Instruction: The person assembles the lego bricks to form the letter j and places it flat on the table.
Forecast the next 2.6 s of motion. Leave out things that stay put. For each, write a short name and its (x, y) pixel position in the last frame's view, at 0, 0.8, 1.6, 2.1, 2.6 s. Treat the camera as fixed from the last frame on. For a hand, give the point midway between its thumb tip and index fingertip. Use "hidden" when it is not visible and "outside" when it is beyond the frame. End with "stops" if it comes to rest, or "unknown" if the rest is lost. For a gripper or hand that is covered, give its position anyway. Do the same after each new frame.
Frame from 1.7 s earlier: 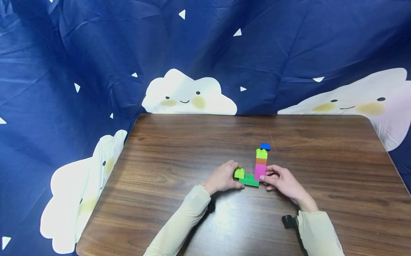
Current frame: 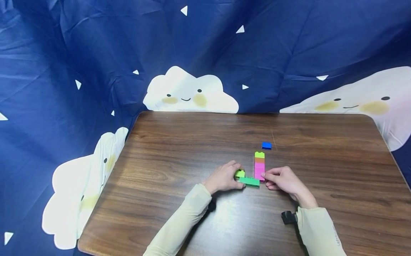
right hand: (267, 176) (277, 157) (275, 143) (273, 143) unknown

